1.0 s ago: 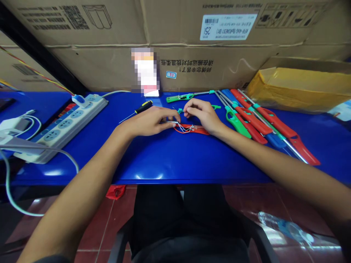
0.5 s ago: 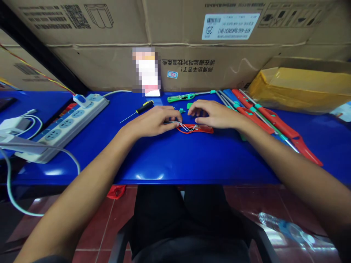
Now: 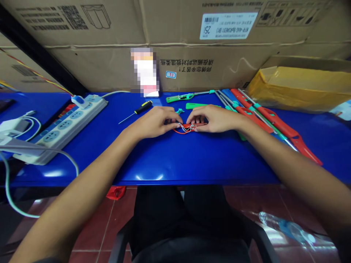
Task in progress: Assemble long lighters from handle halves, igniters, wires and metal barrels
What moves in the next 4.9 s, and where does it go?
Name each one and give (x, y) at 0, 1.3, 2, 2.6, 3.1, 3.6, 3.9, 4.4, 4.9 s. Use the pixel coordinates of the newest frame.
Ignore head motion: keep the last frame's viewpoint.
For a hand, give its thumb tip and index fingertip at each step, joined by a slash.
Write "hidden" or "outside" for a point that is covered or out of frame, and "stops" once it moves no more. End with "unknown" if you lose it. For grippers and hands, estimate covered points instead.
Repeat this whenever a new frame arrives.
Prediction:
red lighter handle half with wires: (188, 128) (186, 129) (185, 128) (184, 128) (182, 127) (182, 127) (181, 127) stops
left hand: (180, 126)/(183, 126) (181, 128)/(184, 128) (180, 127)/(181, 126) (179, 126)/(180, 126) (178, 126)/(178, 126) (177, 125)/(177, 126) (176, 125)/(176, 124) (169, 128)/(171, 127) (174, 124)/(174, 124)
right hand: (194, 130)/(187, 127) (189, 131)/(185, 128) (189, 131)/(183, 133) (186, 134)/(182, 131) (185, 133)/(179, 131) (184, 131)/(177, 130) (184, 132)/(176, 131) (184, 132)/(179, 130) (183, 130)/(180, 130)

